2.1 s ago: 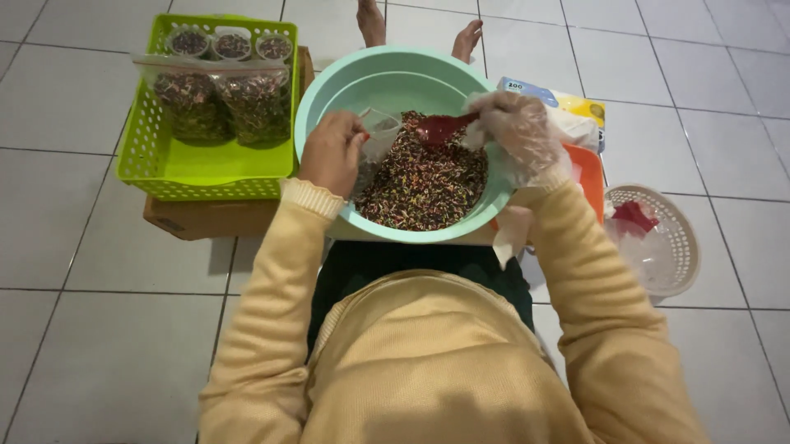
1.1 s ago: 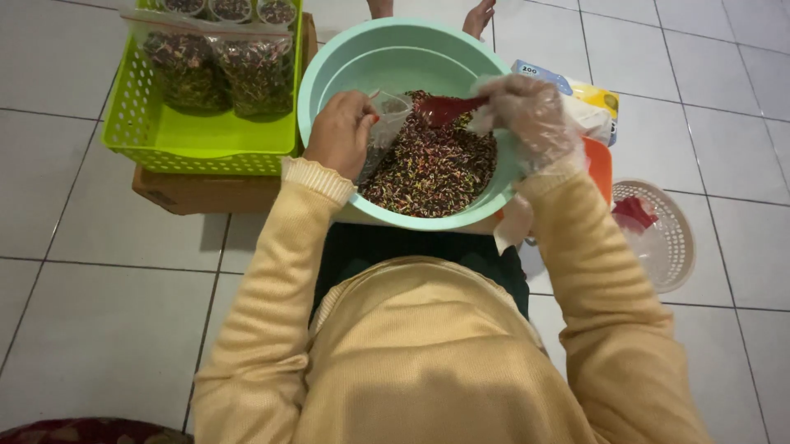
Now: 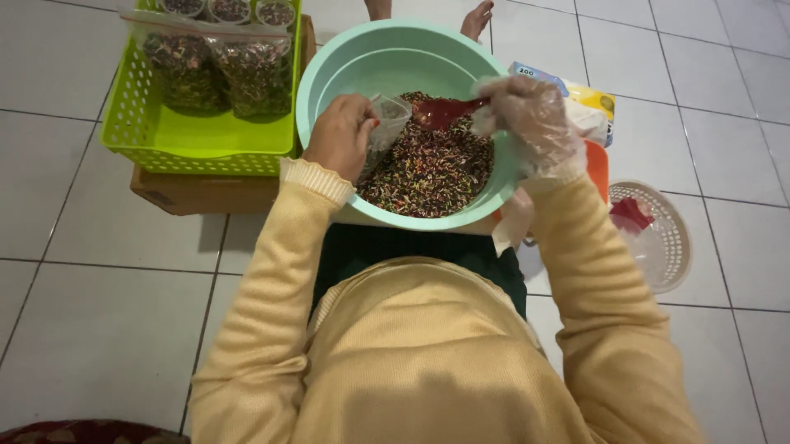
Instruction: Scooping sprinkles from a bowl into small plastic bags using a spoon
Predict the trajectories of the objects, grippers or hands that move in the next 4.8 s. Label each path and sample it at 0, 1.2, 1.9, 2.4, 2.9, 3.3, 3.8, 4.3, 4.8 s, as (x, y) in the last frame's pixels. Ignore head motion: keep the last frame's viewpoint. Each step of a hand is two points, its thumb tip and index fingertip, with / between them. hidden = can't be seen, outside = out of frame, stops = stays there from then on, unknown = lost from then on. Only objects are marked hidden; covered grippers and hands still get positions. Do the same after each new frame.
dark red plastic spoon: (446, 111) (437, 80) (434, 123) (419, 81) (453, 120) (458, 78) (447, 90) (458, 76) (459, 97)
right hand: (491, 92)/(476, 92) (490, 67)/(474, 70) (468, 112)/(452, 112) (478, 77)/(458, 71) (481, 116)/(466, 112) (504, 82)/(487, 70) (472, 90)/(464, 82) (494, 60)/(493, 80) (478, 94)/(465, 89)

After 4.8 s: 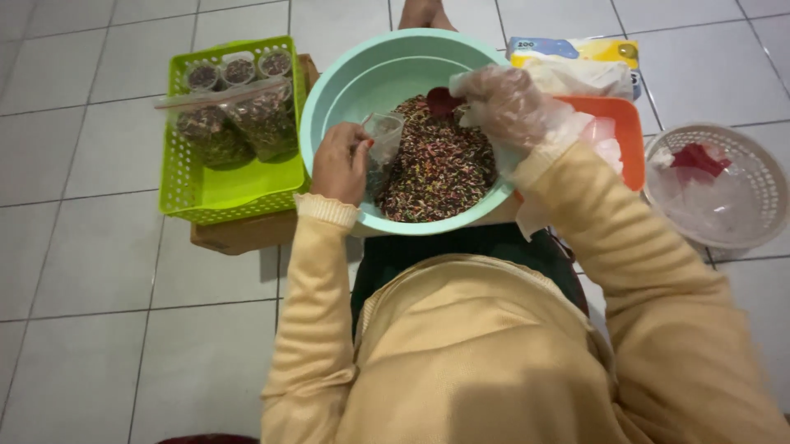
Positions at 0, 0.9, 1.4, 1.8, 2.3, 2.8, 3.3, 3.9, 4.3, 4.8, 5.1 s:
dark red plastic spoon: (443, 101) (425, 90) (438, 121) (404, 90) (435, 126) (416, 85) (451, 103) (449, 113) (448, 116) (424, 96) (442, 124)
right hand: (462, 93)/(446, 92) (456, 81)/(439, 80) (464, 103)/(449, 107) (451, 84)/(428, 77) (462, 127)/(445, 122) (465, 86)/(447, 80) (461, 116)/(447, 108) (476, 109)/(460, 116) (484, 94)/(481, 100) (462, 90)/(440, 87) (472, 108)/(453, 110)

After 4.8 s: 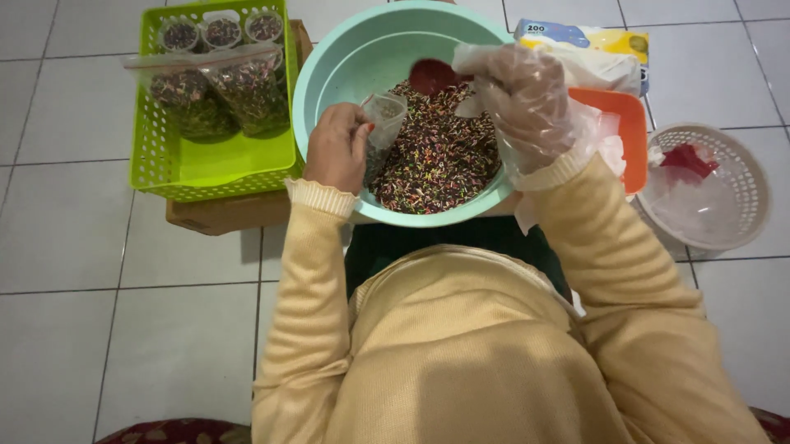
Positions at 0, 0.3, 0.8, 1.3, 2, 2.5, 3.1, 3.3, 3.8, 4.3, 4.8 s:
dark red plastic spoon: (436, 76) (448, 108) (415, 75) (442, 109) (428, 91) (437, 111) (442, 79) (477, 54) (490, 94) (447, 127) (457, 111)
right hand: (477, 72)/(455, 67) (480, 93)/(461, 94) (470, 66)/(446, 64) (475, 88)/(463, 94) (465, 74)/(447, 78) (475, 93)/(466, 82) (483, 65)/(460, 68) (503, 54)/(490, 66) (524, 98)/(501, 100) (480, 122)/(454, 124) (495, 91)/(479, 94)

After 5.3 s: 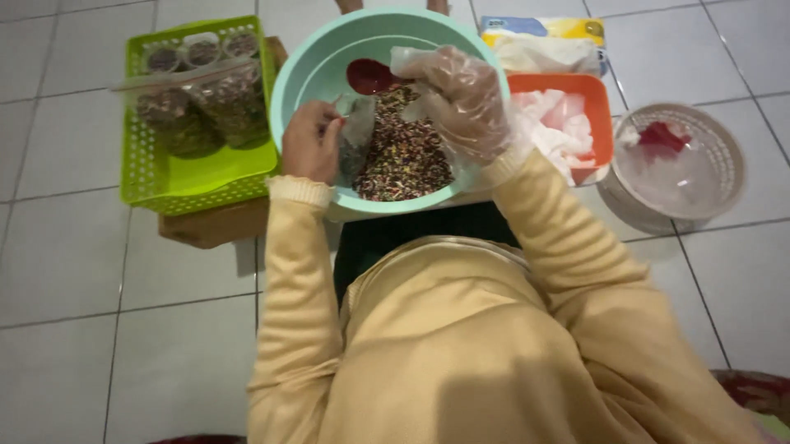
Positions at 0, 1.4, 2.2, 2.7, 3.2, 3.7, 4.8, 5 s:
dark red plastic spoon: (374, 76) (406, 112) (403, 72) (401, 66) (413, 83) (372, 75) (419, 61) (432, 82)
small clear plastic bag: (355, 130) (355, 126) (355, 126) (350, 122) (343, 110) (328, 81) (362, 105) (364, 109)
left hand: (337, 122)/(337, 120) (338, 122)/(336, 124) (339, 122)/(337, 123) (331, 119)/(331, 118) (322, 110)/(324, 108) (299, 79)/(299, 83) (344, 115)/(347, 111) (346, 121)/(347, 117)
right hand: (418, 82)/(401, 73) (437, 105)/(418, 107) (434, 55)/(416, 61) (433, 67)/(417, 60) (433, 54)/(430, 63) (397, 63)/(388, 61) (479, 33)/(435, 42) (461, 58)/(448, 66)

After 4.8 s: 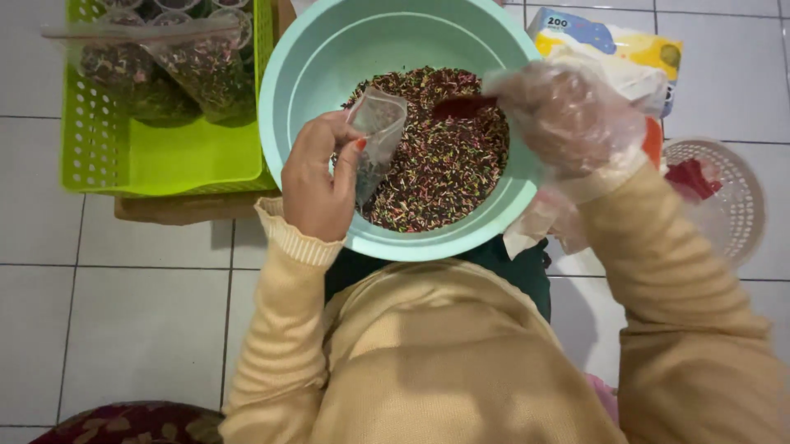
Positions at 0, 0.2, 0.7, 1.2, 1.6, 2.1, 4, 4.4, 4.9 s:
dark red plastic spoon: (463, 106) (470, 114) (428, 116) (444, 154) (460, 112) (454, 120) (420, 119) (456, 139) (412, 107)
left hand: (352, 142)/(357, 139) (354, 148)/(356, 144) (361, 148)/(359, 146) (368, 146)/(364, 146) (370, 147)/(363, 146) (362, 140)/(354, 140) (351, 136)/(349, 137) stops
right hand: (551, 90)/(490, 88) (514, 93)/(494, 99) (507, 98)/(480, 103) (484, 126)/(459, 129) (512, 104)/(496, 97) (495, 111)/(474, 104) (512, 140)/(467, 120) (490, 122)/(470, 111) (496, 121)/(462, 100)

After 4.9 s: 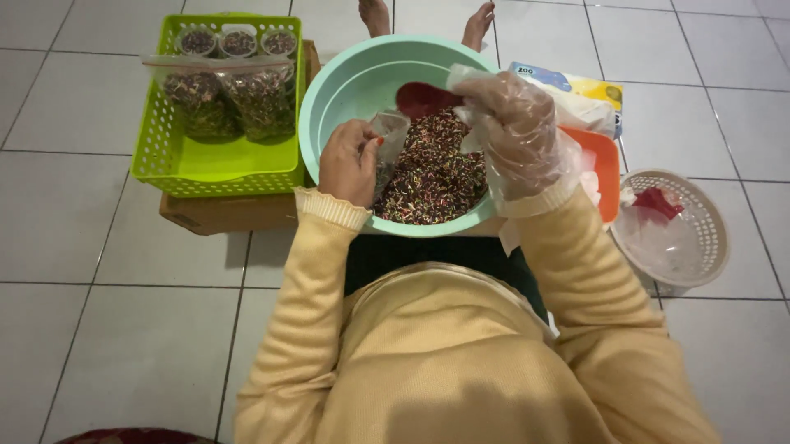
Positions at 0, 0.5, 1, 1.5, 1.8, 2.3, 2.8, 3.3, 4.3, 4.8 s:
dark red plastic spoon: (426, 99) (452, 67) (485, 128) (467, 143) (462, 118) (446, 124) (453, 121) (453, 107) (451, 106) (455, 130)
right hand: (486, 108)/(462, 92) (474, 76)/(465, 74) (516, 130)/(507, 123) (492, 125)/(483, 113) (500, 104)/(493, 94) (478, 119)/(459, 116) (492, 110)/(478, 105) (479, 112)/(477, 98) (483, 121)/(478, 98) (489, 112)/(474, 118)

